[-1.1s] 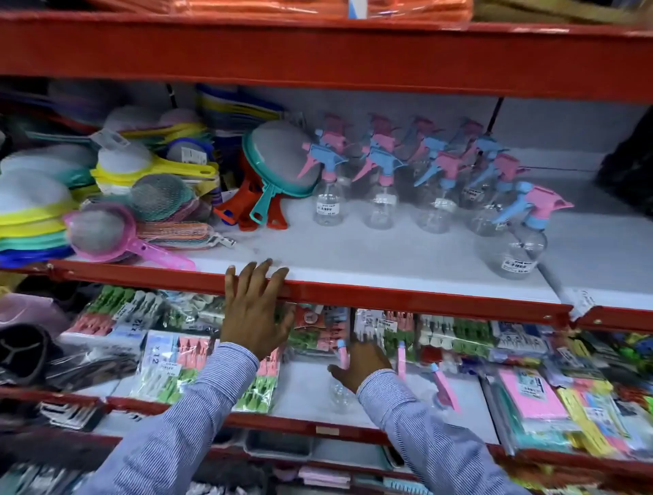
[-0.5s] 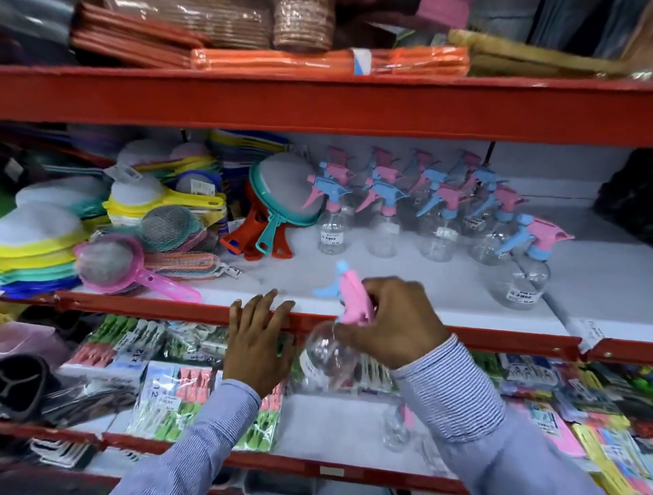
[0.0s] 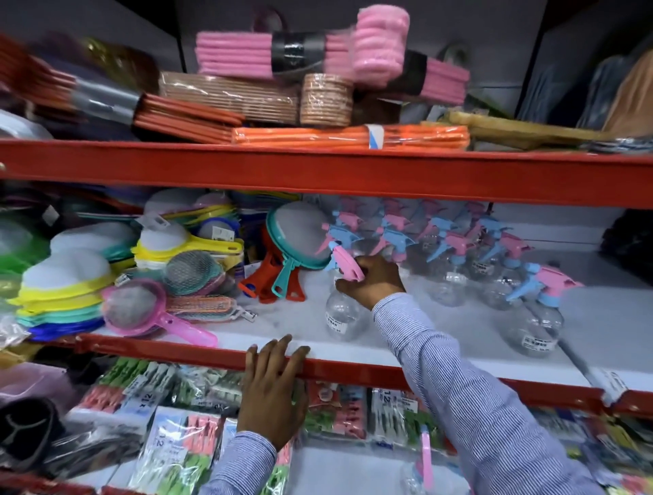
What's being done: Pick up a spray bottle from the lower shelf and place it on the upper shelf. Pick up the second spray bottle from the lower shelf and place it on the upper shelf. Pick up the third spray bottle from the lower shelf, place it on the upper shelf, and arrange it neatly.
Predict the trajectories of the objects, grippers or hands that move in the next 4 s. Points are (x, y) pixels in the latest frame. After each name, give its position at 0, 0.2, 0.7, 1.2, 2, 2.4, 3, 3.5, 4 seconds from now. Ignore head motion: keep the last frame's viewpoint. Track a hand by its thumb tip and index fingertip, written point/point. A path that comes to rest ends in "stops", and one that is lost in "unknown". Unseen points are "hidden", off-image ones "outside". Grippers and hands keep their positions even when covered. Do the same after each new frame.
clear spray bottle with pink head: (419, 470) (419, 470) (419, 470) (419, 470) (428, 437) (423, 294) (400, 296) stops
left hand: (301, 393)/(305, 355) (302, 393)/(305, 354) (303, 394)/(305, 354) (361, 392)/(354, 352) (355, 393)/(354, 355) (352, 398)/(355, 357) (352, 399)/(356, 358) (360, 396)/(355, 356) (403, 400)/(396, 361)
right hand: (338, 285)/(344, 274) (332, 289)/(342, 276) (334, 284)/(362, 255) (426, 428)/(432, 440) (430, 433)/(430, 414) (409, 289)/(418, 276) (402, 284)/(404, 270) (419, 294)/(433, 262) outside/(480, 478)

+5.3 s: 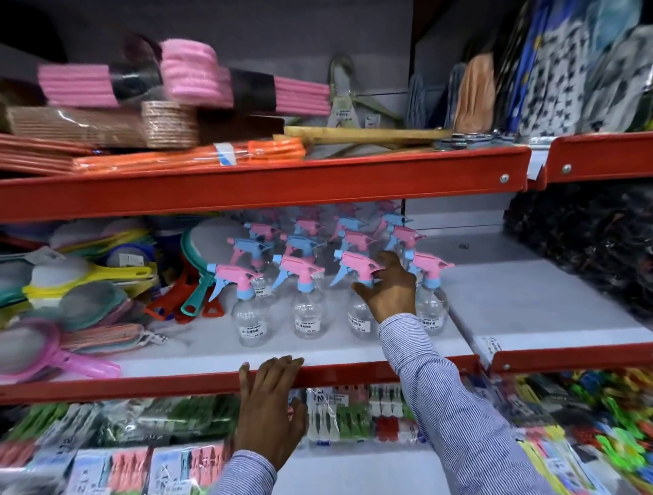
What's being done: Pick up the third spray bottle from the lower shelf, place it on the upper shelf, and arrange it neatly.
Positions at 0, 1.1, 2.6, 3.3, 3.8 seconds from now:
left hand: (300, 405)/(301, 365) (373, 328)/(358, 300) (304, 341)/(299, 309) (225, 323)/(217, 311) (238, 342)/(236, 317)
right hand: (352, 288)/(374, 257) (384, 325)/(379, 309) (328, 332)/(319, 312) (274, 336)/(275, 316) (263, 343)/(260, 322)

